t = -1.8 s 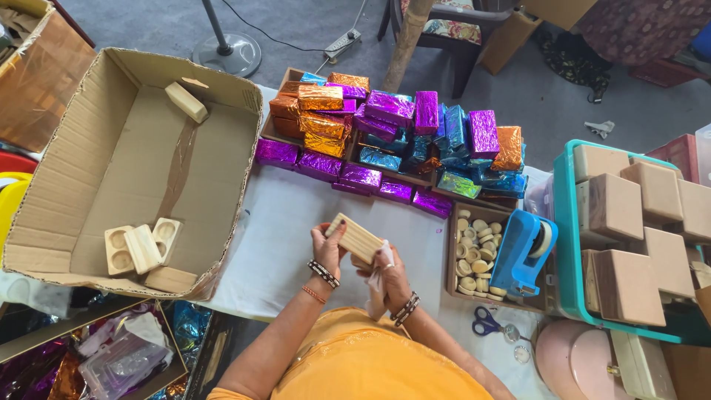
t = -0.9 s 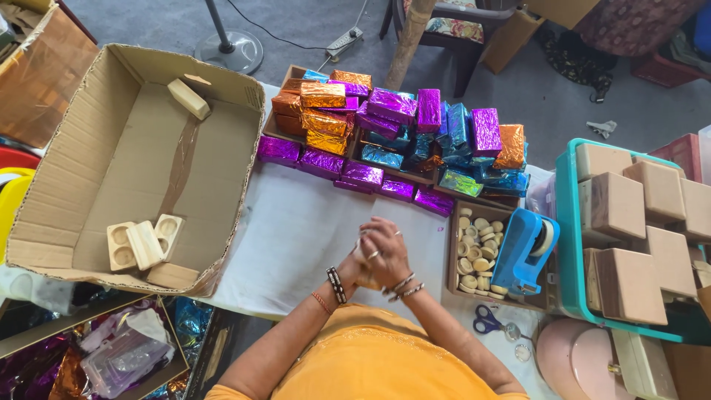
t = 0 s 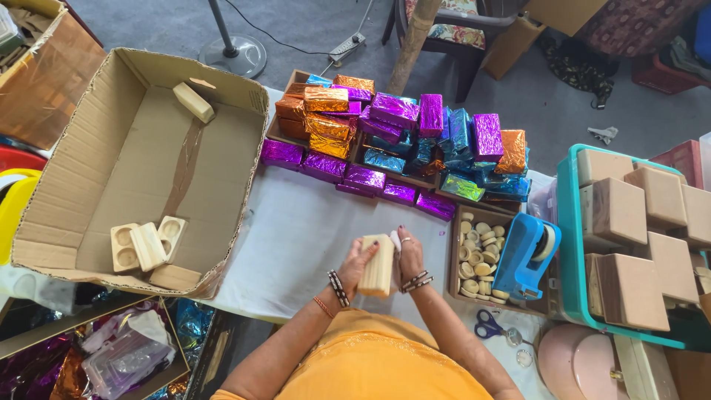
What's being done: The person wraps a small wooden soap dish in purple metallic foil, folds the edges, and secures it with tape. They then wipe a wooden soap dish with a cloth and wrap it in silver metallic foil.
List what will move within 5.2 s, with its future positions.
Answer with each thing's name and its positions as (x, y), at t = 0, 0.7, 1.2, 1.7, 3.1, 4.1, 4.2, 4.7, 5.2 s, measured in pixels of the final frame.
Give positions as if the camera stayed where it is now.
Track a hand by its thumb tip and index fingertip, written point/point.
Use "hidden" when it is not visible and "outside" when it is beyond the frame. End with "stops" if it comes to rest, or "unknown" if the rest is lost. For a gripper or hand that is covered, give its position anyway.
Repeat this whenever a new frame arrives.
wooden soap dish with swivel lid: (377, 266) (386, 271) (367, 281) (367, 256) (363, 271) (362, 248) (352, 236) (373, 260) (385, 273)
pale pink wiping cloth: (396, 241) (402, 231) (376, 244) (343, 261) (362, 241) (383, 267) (371, 280) (388, 250) (397, 235)
left hand: (378, 245)/(379, 243) (393, 281)/(390, 253) (366, 252)/(382, 244) (359, 241)/(372, 245) (354, 232)/(381, 236) (356, 229)/(360, 227) (339, 221)/(335, 219) (380, 247)/(376, 244) (382, 253)/(386, 246)
right hand: (401, 227)/(389, 236) (391, 229)/(394, 224) (355, 255)/(354, 243) (357, 274)/(354, 263) (363, 248)/(358, 246) (391, 242)/(375, 248) (390, 252)/(372, 250) (384, 242)/(385, 229) (400, 226)/(389, 225)

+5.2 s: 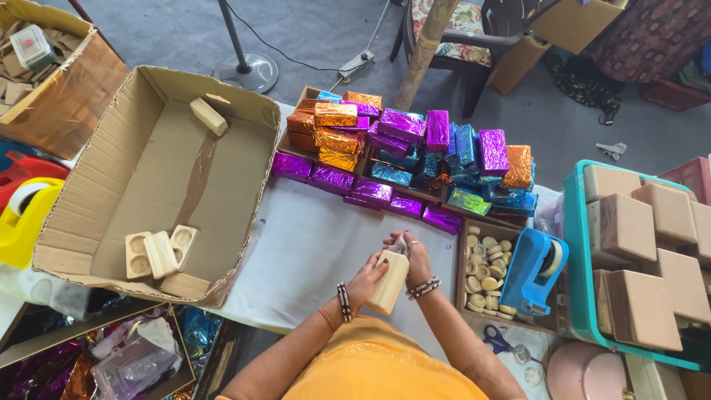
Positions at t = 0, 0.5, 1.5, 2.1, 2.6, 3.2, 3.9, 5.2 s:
wooden soap dish with swivel lid: (388, 281) (380, 285) (389, 252) (377, 258) (379, 257) (377, 249) (370, 264) (374, 242)
pale pink wiping cloth: (400, 243) (394, 249) (377, 265) (407, 242) (401, 258) (411, 252) hidden (390, 278)
left hand: (385, 261)/(389, 254) (377, 258)/(385, 253) (384, 271)/(383, 246) (368, 249)/(378, 236) (374, 253)/(376, 239) (355, 249)/(350, 236) (362, 247)/(380, 251) (367, 251)/(365, 238)
right hand: (403, 235)/(392, 233) (385, 252)/(379, 244) (382, 249)/(383, 239) (413, 240)/(415, 228) (414, 236)/(400, 237) (397, 244)/(396, 229) (373, 263)/(366, 245) (386, 256)/(390, 239)

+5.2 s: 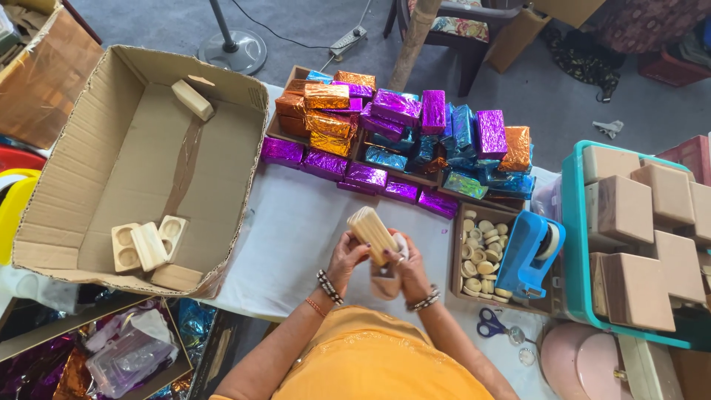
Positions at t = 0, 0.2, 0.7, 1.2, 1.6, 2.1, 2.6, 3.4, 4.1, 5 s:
wooden soap dish with swivel lid: (373, 236) (384, 251) (380, 247) (379, 265) (374, 283) (373, 257) (364, 257) (362, 289) (376, 276) (389, 273)
pale pink wiping cloth: (389, 272) (415, 252) (370, 272) (415, 225) (381, 259) (389, 278) (380, 245) (403, 250) (381, 247) (416, 230)
left hand: (366, 245)/(364, 232) (342, 230)/(371, 233) (359, 246)/(381, 251) (372, 253)/(383, 253) (371, 260)/(384, 259) (362, 246)/(374, 242) (354, 237)/(367, 232) (372, 258)/(382, 247) (377, 251)/(385, 242) (383, 251)/(403, 257)
right hand: (385, 251)/(389, 232) (400, 249)/(399, 227) (356, 274)/(362, 256) (407, 224)/(400, 218) (374, 254)/(373, 246) (388, 248)/(395, 232) (368, 264)/(362, 247) (359, 271)/(354, 261) (386, 243)/(377, 242) (401, 227)/(403, 217)

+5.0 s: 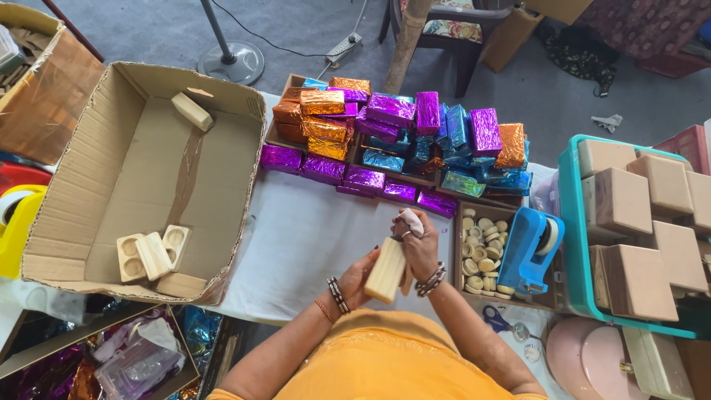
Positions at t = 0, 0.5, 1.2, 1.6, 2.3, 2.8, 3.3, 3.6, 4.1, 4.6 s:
wooden soap dish with swivel lid: (387, 270) (377, 281) (388, 282) (365, 258) (368, 254) (366, 255) (372, 247) (377, 248) stops
pale pink wiping cloth: (411, 226) (372, 242) (402, 239) (415, 253) (436, 275) stops
left hand: (379, 249)/(400, 254) (375, 251)/(392, 251) (384, 255)/(400, 260) (355, 238)/(377, 247) (359, 235)/(376, 236) (354, 239)/(376, 245) (347, 254)/(349, 244) (345, 259)/(344, 244) (319, 263)/(314, 244) (320, 262)/(315, 243)
right hand: (396, 223)/(398, 214) (373, 247)/(371, 239) (405, 237)/(399, 237) (411, 279)/(412, 258) (362, 286)/(364, 264) (405, 255)/(396, 236) (407, 256)/(400, 239) (414, 258)/(411, 243) (481, 258)/(480, 241) (411, 250)/(411, 241)

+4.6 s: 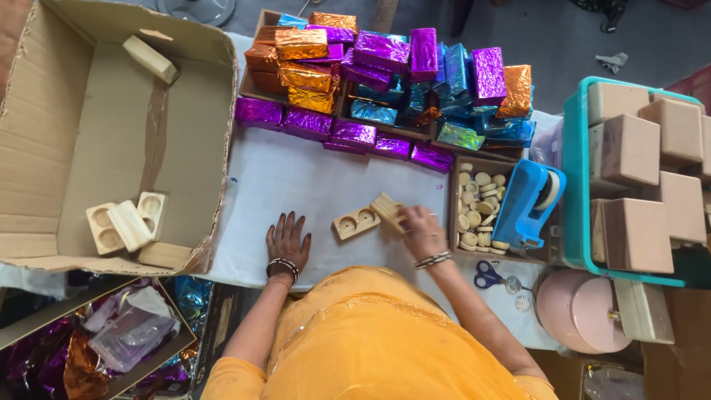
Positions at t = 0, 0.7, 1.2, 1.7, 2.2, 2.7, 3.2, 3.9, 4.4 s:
wooden soap dish with swivel lid: (366, 220) (366, 220) (366, 220) (365, 215) (365, 225) (359, 228) (356, 230) (350, 215) (348, 211)
pale pink wiping cloth: (427, 244) (427, 244) (427, 244) (427, 244) (427, 244) (427, 244) (413, 240) stops
left hand: (307, 236)/(301, 217) (305, 237)/(299, 218) (305, 237)/(299, 218) (308, 235)/(301, 216) (344, 245)/(339, 213) (349, 260)/(341, 218) (346, 249)/(343, 218) (335, 230)/(338, 203) (329, 231)/(321, 190)
right hand: (403, 223)/(402, 214) (352, 239)/(347, 233) (353, 249)/(342, 231) (395, 223)/(399, 204) (388, 234)/(395, 215) (351, 250)/(355, 229) (406, 256)/(413, 231) stops

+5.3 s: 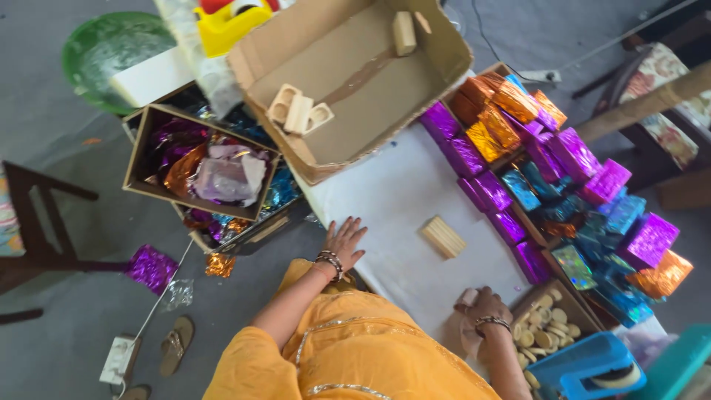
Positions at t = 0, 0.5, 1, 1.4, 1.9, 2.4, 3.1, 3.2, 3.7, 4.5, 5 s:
wooden soap dish with swivel lid: (442, 237) (442, 237) (442, 237) (442, 237) (442, 237) (442, 237) (442, 237) (442, 237) (442, 237) (439, 233) (490, 268)
pale pink wiping cloth: (468, 317) (463, 311) (466, 300) (468, 301) (458, 317) (471, 313) stops
orange and silver foil sheet: (183, 170) (183, 170) (183, 170) (187, 144) (256, 165) (373, 223) (425, 275) (427, 270) (423, 260) (394, 232) (410, 214)
left hand: (361, 251)/(364, 226) (295, 214)/(295, 199) (180, 167)/(165, 156) (179, 157)/(174, 159) (246, 150)/(248, 150) (360, 198)/(372, 212) (425, 267)/(427, 266) (421, 256)/(424, 256) (410, 231)/(415, 229) (382, 231)/(393, 218) (399, 215)/(404, 197)
right hand: (455, 305)/(482, 292) (455, 301)/(484, 291) (457, 289)/(487, 285) (460, 290)/(486, 285) (450, 271)/(475, 267) (373, 247)/(377, 235) (428, 284)/(427, 277) (437, 289)/(434, 281) (452, 294)/(448, 292) (440, 248)/(449, 229) (478, 281)/(499, 285)

